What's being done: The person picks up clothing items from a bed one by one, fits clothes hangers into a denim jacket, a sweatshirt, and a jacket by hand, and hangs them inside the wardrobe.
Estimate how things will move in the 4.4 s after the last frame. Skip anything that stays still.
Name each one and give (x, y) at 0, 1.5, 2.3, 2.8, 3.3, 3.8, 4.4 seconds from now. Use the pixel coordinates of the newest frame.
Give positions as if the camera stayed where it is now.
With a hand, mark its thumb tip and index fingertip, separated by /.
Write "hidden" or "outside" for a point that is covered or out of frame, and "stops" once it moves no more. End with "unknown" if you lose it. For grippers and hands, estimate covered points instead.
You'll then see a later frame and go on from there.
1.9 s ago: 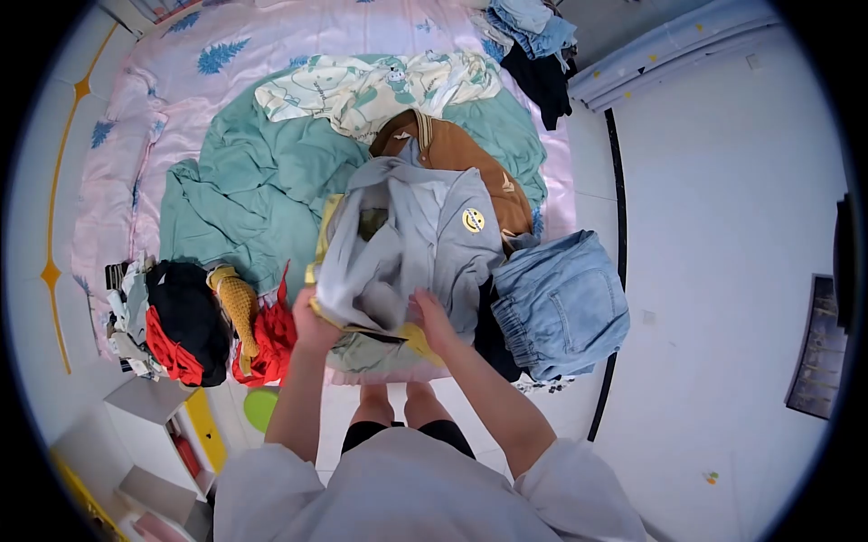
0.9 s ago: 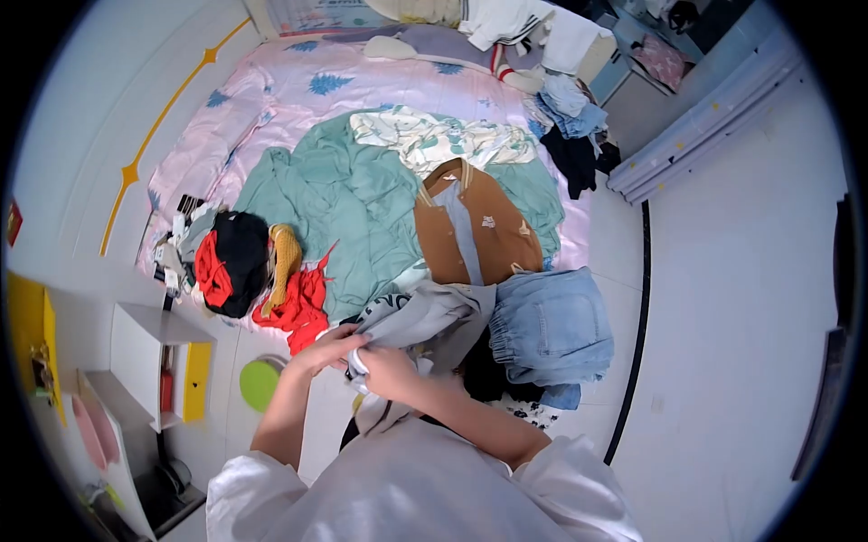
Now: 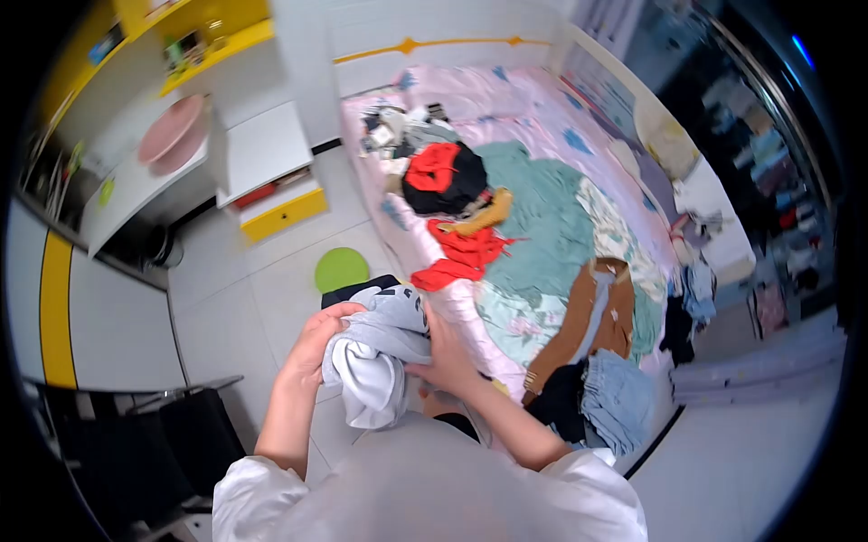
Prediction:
right hand: (415, 361)/(430, 303) (45, 389)/(47, 393) unknown

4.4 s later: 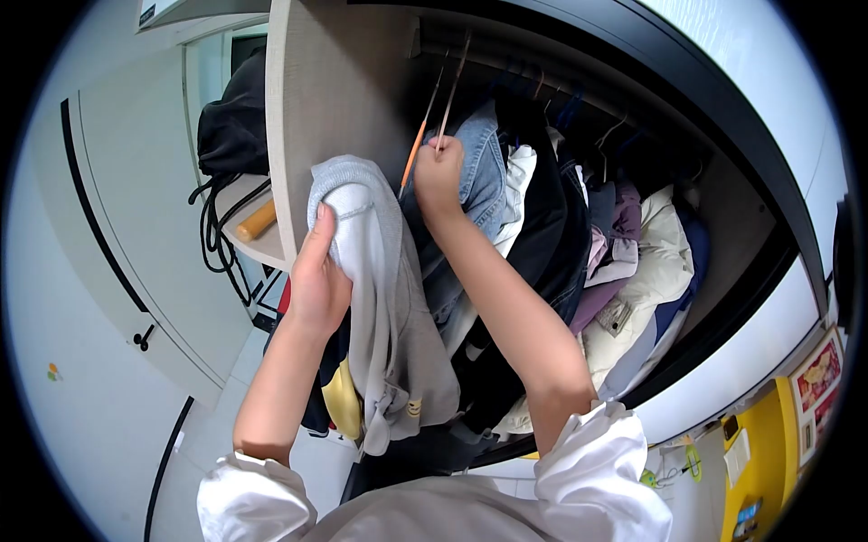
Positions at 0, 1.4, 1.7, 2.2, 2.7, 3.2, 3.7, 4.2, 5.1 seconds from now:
grey sweatshirt with navy and yellow sleeves: (384, 309) (408, 383) (429, 405) (441, 423) (373, 407) (372, 401) (360, 406) (386, 406) (516, 419)
thin beige hanger: (449, 108) (479, 399) (461, 397) (481, 395) (454, 386) (345, 381) (335, 368) (330, 366) (557, 338)
left hand: (318, 203)/(357, 187) (406, 279)/(405, 292) (458, 363)/(452, 342) (430, 374)/(436, 361) (363, 370)/(367, 354) (250, 381)/(253, 364) (273, 390)/(271, 371) (279, 385)/(281, 363) (399, 309)/(428, 273)
right hand: (426, 149)/(429, 146) (522, 418)/(514, 405) (464, 396)/(455, 387) (489, 389)/(479, 377) (415, 442)/(420, 435) (467, 337)/(459, 336) (407, 361)/(399, 361) (469, 399)/(472, 388) (606, 449)/(593, 427)

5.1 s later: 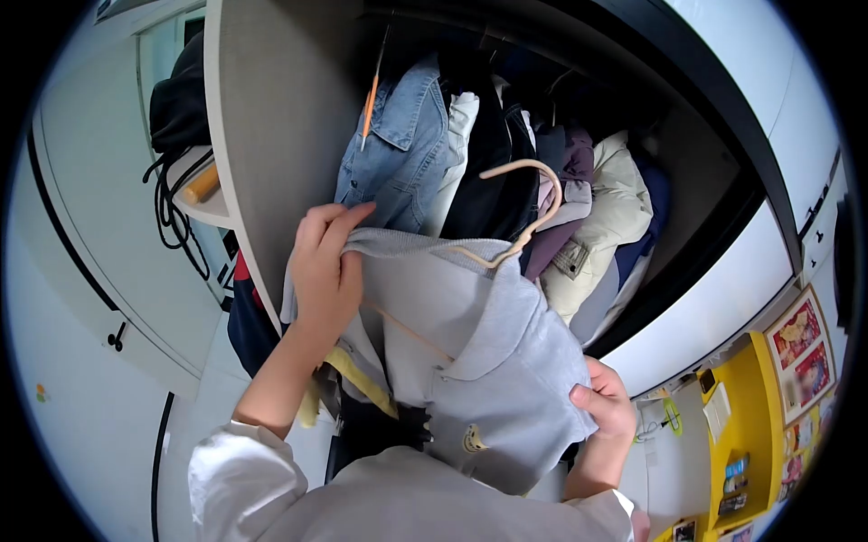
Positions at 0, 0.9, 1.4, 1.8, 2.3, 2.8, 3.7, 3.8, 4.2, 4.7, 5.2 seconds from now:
grey sweatshirt with navy and yellow sleeves: (468, 359) (449, 287) (444, 286) (437, 243) (402, 204) (391, 188) (414, 202) (413, 209) (404, 174) (415, 182) (369, 179)
thin beige hanger: (495, 260) (460, 132) (472, 161) (448, 85) (436, 42) (420, 18) (420, 28) stops
left hand: (339, 252)/(365, 212) (401, 188)/(390, 167) (415, 220)/(392, 181) (389, 139)/(382, 120) (377, 150)/(372, 145) (387, 112)/(376, 98) (410, 145)/(410, 138) (404, 147)/(405, 140) (348, 194)/(345, 191) (369, 191)/(367, 187) (322, 268)/(320, 250)
right hand: (572, 392)/(556, 369) (490, 288)/(480, 248) (539, 371)/(531, 307) (462, 236)/(458, 193) (409, 136)/(406, 125) (376, 81)/(374, 80) (413, 93)/(426, 78) (388, 149)/(390, 109) (354, 246)/(352, 220) (348, 253)/(344, 230) (351, 242)/(349, 229)

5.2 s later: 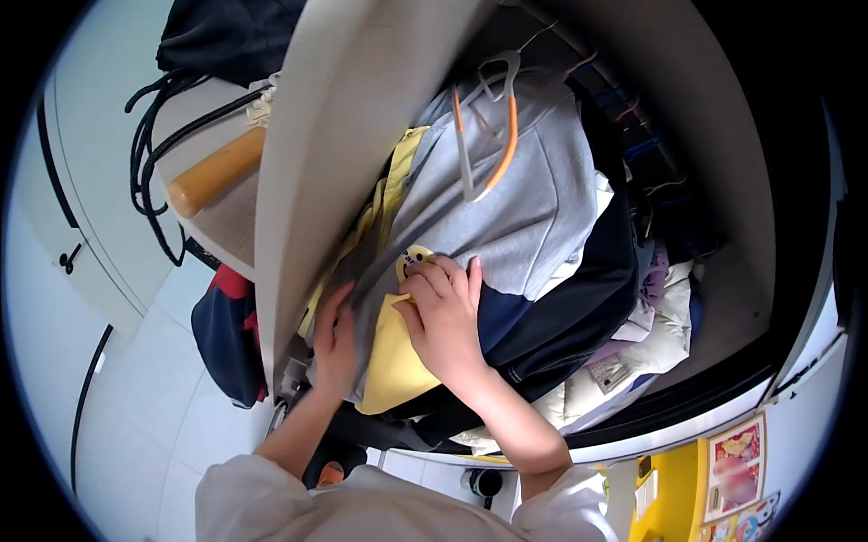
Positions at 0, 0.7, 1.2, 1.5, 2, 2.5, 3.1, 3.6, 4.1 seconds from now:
grey sweatshirt with navy and yellow sleeves: (454, 230) (431, 211) (449, 226) (446, 222) (449, 211) (436, 213) (373, 218) stops
left hand: (346, 314)/(349, 287) (365, 292)/(348, 266) (379, 312)/(380, 295) (363, 326)/(348, 298) (344, 294)/(348, 286) (326, 318)/(327, 300) (305, 394)/(336, 371) unknown
right hand: (403, 305)/(407, 289) (334, 320)/(325, 293) (384, 314)/(389, 294) (386, 290)/(391, 264) (372, 303)/(372, 276) (342, 320)/(338, 294) (409, 400)/(369, 371) (381, 423)/(348, 409) (340, 453)/(317, 439)

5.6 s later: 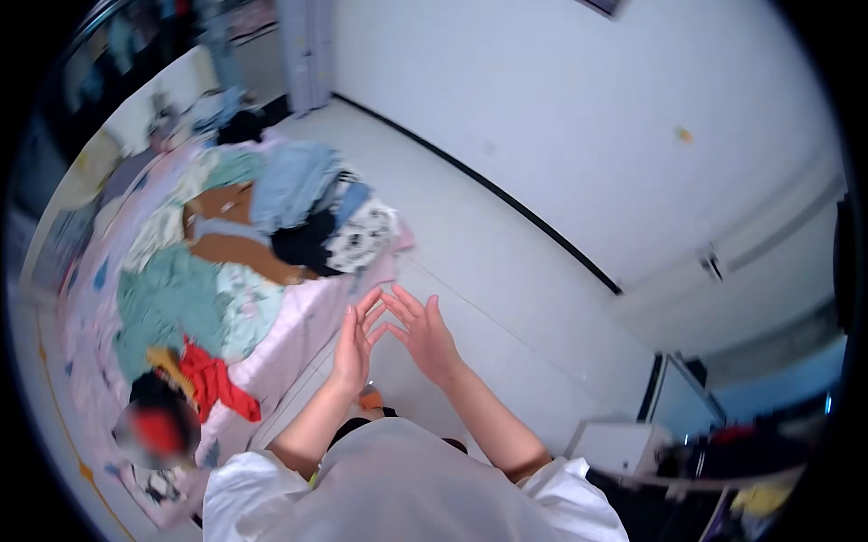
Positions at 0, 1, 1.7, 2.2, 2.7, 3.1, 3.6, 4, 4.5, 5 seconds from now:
brown varsity jacket: (233, 233) (233, 233) (233, 233) (226, 224) (202, 241) (190, 245) (182, 264) (202, 320) (329, 516) outside
left hand: (348, 305)/(376, 290) (230, 235)/(239, 231) (228, 254)/(236, 260) (223, 248)/(232, 257) (190, 240)/(200, 239) (170, 249)/(170, 254) (173, 244)/(158, 234) (206, 351)/(201, 369) outside outside
right hand: (437, 294)/(393, 287) (239, 224)/(242, 234) (241, 244)/(243, 214) (237, 222)/(240, 224) (206, 228)/(203, 231) (189, 242)/(187, 243) (170, 205)/(168, 224) (183, 268)/(176, 275) (401, 528)/(382, 541) outside

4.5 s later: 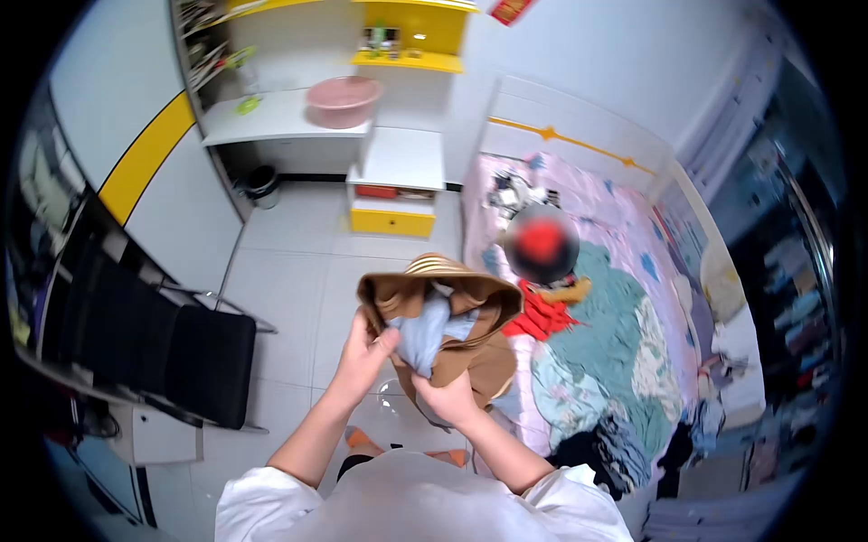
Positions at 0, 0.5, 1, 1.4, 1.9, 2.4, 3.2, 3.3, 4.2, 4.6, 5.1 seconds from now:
brown varsity jacket: (441, 325) (206, 311) (132, 291) (84, 253) (46, 270) hidden hidden hidden hidden hidden hidden
left hand: (394, 330)/(385, 299) (144, 341)/(157, 326) (78, 323)/(79, 325) (35, 325)/(38, 311) unknown
right hand: (411, 371)/(417, 347) (216, 282)/(224, 277) (143, 211)/(150, 216) (109, 177)/(109, 186) (56, 224)/(57, 230) unknown

